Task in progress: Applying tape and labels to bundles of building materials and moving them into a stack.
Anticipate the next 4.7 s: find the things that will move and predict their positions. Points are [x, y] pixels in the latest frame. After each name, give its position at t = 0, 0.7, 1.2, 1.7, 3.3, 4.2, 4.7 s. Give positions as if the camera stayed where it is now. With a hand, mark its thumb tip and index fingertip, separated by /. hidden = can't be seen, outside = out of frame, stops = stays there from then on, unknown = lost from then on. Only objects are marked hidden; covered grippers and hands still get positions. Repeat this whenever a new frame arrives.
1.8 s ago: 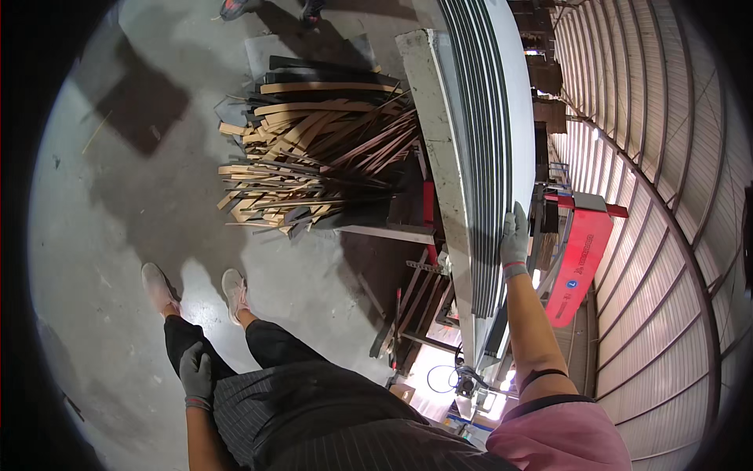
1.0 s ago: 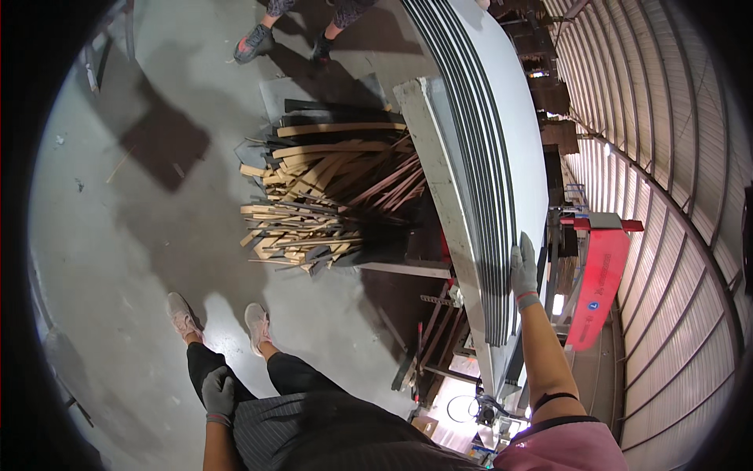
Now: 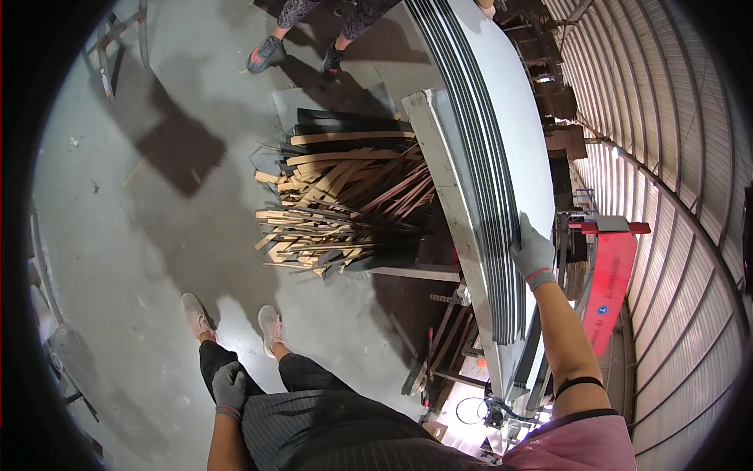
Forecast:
right hand: [518, 243]/[526, 213] [520, 245]/[526, 212] [510, 242]/[518, 223] [512, 228]/[525, 213] [507, 228]/[518, 215] [474, 207]/[503, 192] [276, 179]/[279, 168]

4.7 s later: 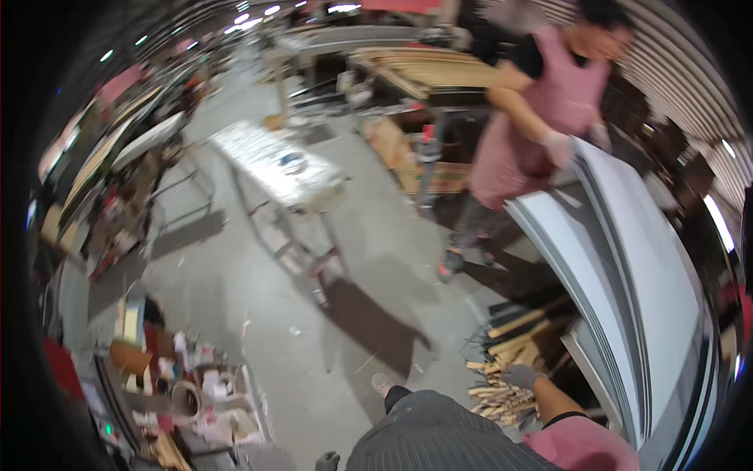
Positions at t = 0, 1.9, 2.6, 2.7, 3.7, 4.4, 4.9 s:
foil-covered metal stand: [278, 167] [137, 128] [131, 146] [131, 147] [143, 141] [112, 137] [112, 137]
left hand: [337, 455]/[332, 452] [132, 211]/[133, 214] [127, 183]/[129, 189] [123, 174]/[125, 179] [103, 163]/[100, 169] [101, 161]/[101, 160] [101, 161]/[101, 159]
right hand: [499, 386]/[499, 376] [162, 134]/[163, 132] [149, 142]/[151, 146] [148, 142]/[151, 146] [152, 131]/[156, 136] [109, 150]/[108, 150] [109, 152]/[109, 151]

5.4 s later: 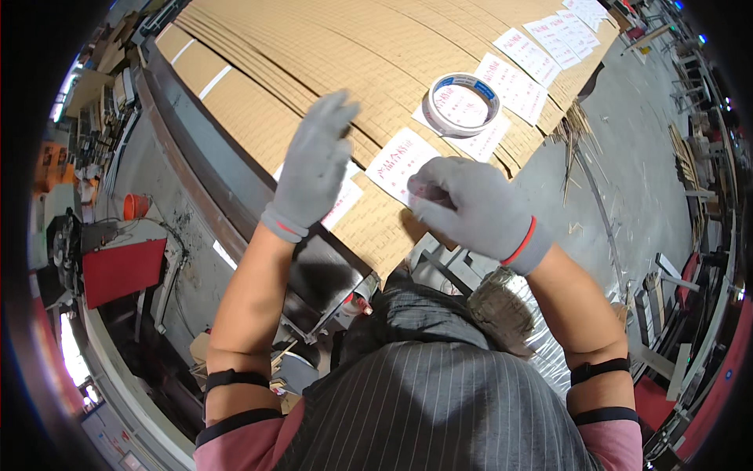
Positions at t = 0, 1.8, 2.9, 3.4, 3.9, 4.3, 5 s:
bundle of long tan strips: [300, 88] [478, 222] [462, 217] [465, 217] [468, 218] [459, 214] [457, 212]
white paper label with red print: [404, 166] [535, 298] stops
left hand: [357, 152]/[360, 120] [524, 334]/[548, 292] [512, 328]/[548, 287] [511, 328]/[549, 287] [512, 328]/[552, 289] stops
right hand: [430, 202]/[432, 193] [554, 343]/[596, 293] [553, 332]/[573, 291] [562, 330]/[569, 300] [567, 331]/[572, 318] [561, 323]/[564, 297] [560, 329]/[554, 302]

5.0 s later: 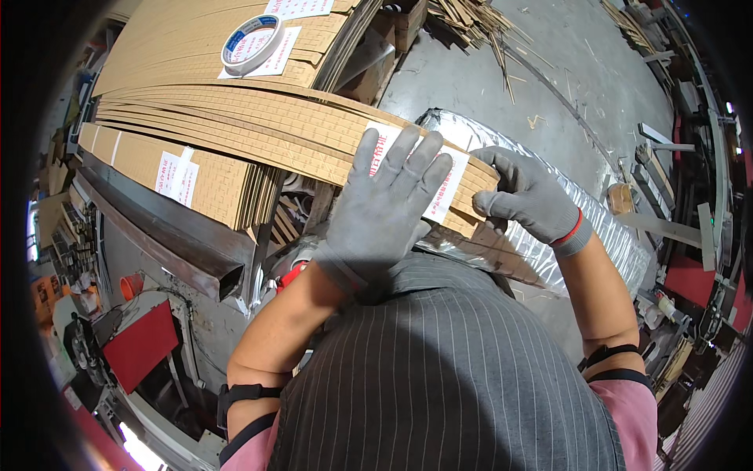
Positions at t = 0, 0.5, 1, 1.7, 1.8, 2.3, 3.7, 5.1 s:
white tape roll with blue core: [252, 45] [252, 45] [252, 45] [252, 45] [252, 45] [243, 30] hidden [468, 148]
bundle of long tan strips: [294, 132] [292, 130] [287, 128] [284, 130] [281, 129] [245, 122] [330, 128] [370, 157]
white paper label with red print: [414, 172] [406, 173] [418, 182] [425, 183] [434, 187] [591, 263] stops
left hand: [425, 225]/[442, 159] [422, 220]/[438, 156] [425, 217]/[426, 130] [427, 220]/[428, 128] [425, 224]/[429, 132] [369, 199]/[330, 128] [392, 179]/[387, 156] [357, 196]/[338, 119]
right hand: [475, 200]/[460, 173] [440, 223]/[465, 144] [435, 230]/[451, 152] [476, 180]/[465, 148] [480, 146]/[470, 116] [264, 48]/[253, 40] [379, 190]/[332, 137] [461, 220]/[459, 168]

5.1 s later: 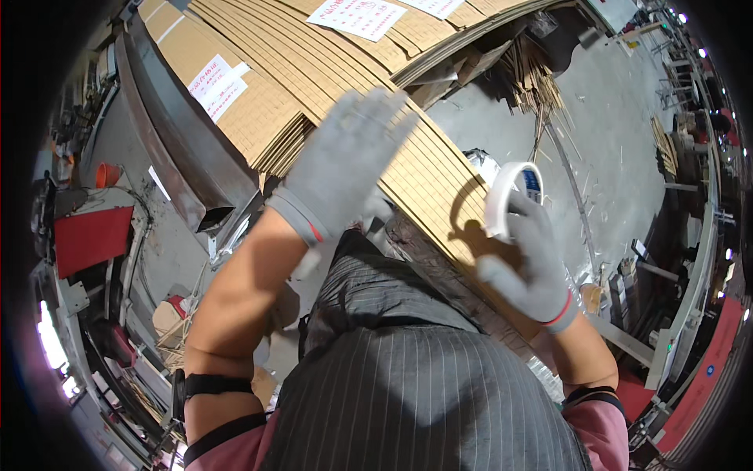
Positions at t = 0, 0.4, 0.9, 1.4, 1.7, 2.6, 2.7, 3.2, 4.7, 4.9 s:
white tape roll with blue core: [514, 200] [489, 216] [501, 188] [384, 210] [346, 218] [455, 135] [474, 122] [457, 248] [465, 193] [503, 140]
bundle of long tan strips: [412, 165] [392, 149] [403, 149] [403, 149] [384, 132] [389, 127] [389, 131] [403, 140] [350, 96] [445, 215]
left hand: [387, 195]/[411, 116] [400, 201]/[395, 153] [422, 241]/[403, 220] [405, 215]/[409, 196] [373, 238]/[362, 224] [429, 188]/[455, 161] [442, 187]/[460, 177] [393, 290]/[377, 286] [465, 174]/[466, 139] [475, 184]/[463, 149]
right hand: [481, 259]/[499, 213] [464, 271]/[473, 234] [497, 248]/[492, 230] [453, 149]/[445, 153] [409, 218]/[407, 153] [460, 152]/[468, 154] [478, 139]/[481, 135] [506, 256]/[501, 258] [487, 143]/[471, 151] [519, 127]/[499, 120]

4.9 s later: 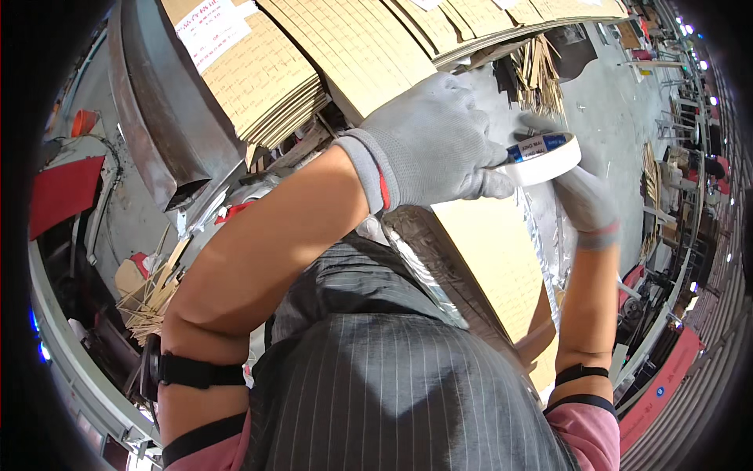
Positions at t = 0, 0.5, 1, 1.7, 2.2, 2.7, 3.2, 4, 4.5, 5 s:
foil-covered metal stand: [447, 271] [447, 271] [447, 271] [447, 271] [447, 271] [447, 271] [447, 271] [447, 271] [447, 271] [484, 263]
white tape roll with blue core: [535, 159] [492, 123] [528, 138] [435, 191] [366, 232] [506, 175] outside outside stops
bundle of long tan strips: [453, 224] [438, 186] [493, 271] [492, 253] [466, 231] [490, 270] [490, 270] [480, 243] [364, 71] outside
left hand: [494, 199]/[484, 154] [435, 223]/[490, 168] [487, 276]/[503, 249] [402, 222]/[412, 206] [337, 267]/[297, 248] [472, 209]/[464, 164] [312, 136]/[300, 89] [397, 179]/[379, 112] outside outside
right hand: [552, 147]/[529, 131] [495, 126]/[492, 133] [546, 178]/[534, 166] [453, 178]/[439, 167] [422, 213]/[432, 138] [508, 210]/[514, 175] [560, 5]/outside [480, 233]/[479, 152] [501, 354]/[548, 315] [528, 237]/[515, 216]

